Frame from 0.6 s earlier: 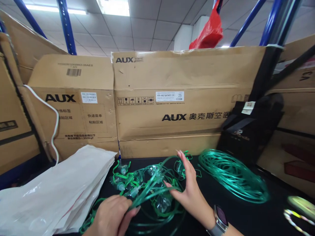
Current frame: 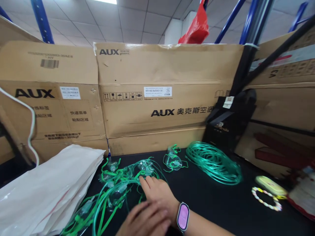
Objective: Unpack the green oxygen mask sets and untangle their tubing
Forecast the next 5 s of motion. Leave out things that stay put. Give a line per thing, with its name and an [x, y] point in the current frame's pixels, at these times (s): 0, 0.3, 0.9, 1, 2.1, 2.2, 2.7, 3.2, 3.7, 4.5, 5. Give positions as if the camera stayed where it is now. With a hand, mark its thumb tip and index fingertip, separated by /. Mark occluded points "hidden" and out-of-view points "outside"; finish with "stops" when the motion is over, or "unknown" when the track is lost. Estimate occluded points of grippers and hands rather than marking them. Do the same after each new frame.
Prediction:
coil of green oxygen tubing: [123, 200] [127, 197] [144, 188] [142, 191] [122, 188] [121, 186] [127, 190] [139, 185] [131, 182] [117, 177] [131, 176]
clear oxygen mask with green strap: [147, 194] [147, 194] [147, 194] [147, 194] [147, 194] [147, 194] [147, 194] [147, 194] [147, 194] [142, 178] [142, 175]
right hand: [145, 186]/[139, 178] [143, 186]/[140, 179] [167, 169]/[161, 160] [163, 173]/[157, 164] [160, 173]/[156, 165] [159, 174]/[156, 168] [154, 175]/[159, 184] [169, 156]/[169, 159] [158, 167]/[154, 168] [158, 179]/[156, 180] [165, 164]/[161, 160]

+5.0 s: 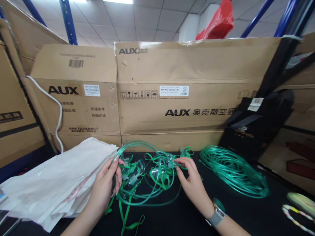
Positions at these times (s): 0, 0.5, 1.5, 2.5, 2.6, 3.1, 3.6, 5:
coil of green oxygen tubing: [145, 174] [137, 170] [150, 179] [146, 167] [146, 167] [148, 166] [153, 170] [132, 182]
left hand: [118, 159]/[122, 163] [105, 158]/[110, 162] [126, 164]/[132, 167] [125, 164]/[125, 164] [123, 161]/[126, 158] [129, 164]/[133, 165] [141, 175]/[146, 181] unknown
right hand: [179, 166]/[175, 162] [182, 173]/[183, 175] [173, 170]/[179, 149] [172, 168]/[178, 182] [167, 174]/[168, 186] [165, 179]/[165, 186] [173, 168]/[169, 177] [178, 160]/[180, 156]

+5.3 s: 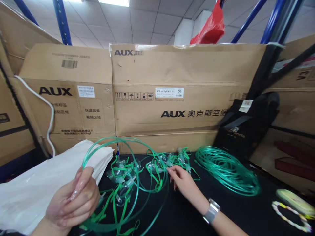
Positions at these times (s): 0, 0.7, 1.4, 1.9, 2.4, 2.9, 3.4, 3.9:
coil of green oxygen tubing: [125, 185] [129, 185] [153, 193] [150, 189] [147, 193] [137, 186] [135, 121] [134, 133]
right hand: [168, 167]/[169, 171] [148, 215]/[138, 209] [167, 168]/[170, 168] [179, 163]/[173, 164] [185, 160]/[192, 155] [166, 197]/[167, 178] [160, 187]/[172, 157] [161, 185]/[162, 163]

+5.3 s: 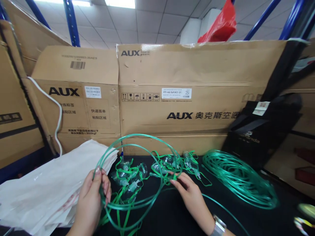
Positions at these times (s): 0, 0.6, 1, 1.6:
coil of green oxygen tubing: [135, 180] [130, 183] [129, 185] [129, 186]
left hand: [103, 169]/[105, 175] [93, 163]/[95, 169] [97, 164]/[97, 172] [94, 164]/[99, 171]
right hand: [170, 180]/[169, 181] [166, 192]/[169, 200] [173, 180]/[171, 183] [167, 193]/[167, 193]

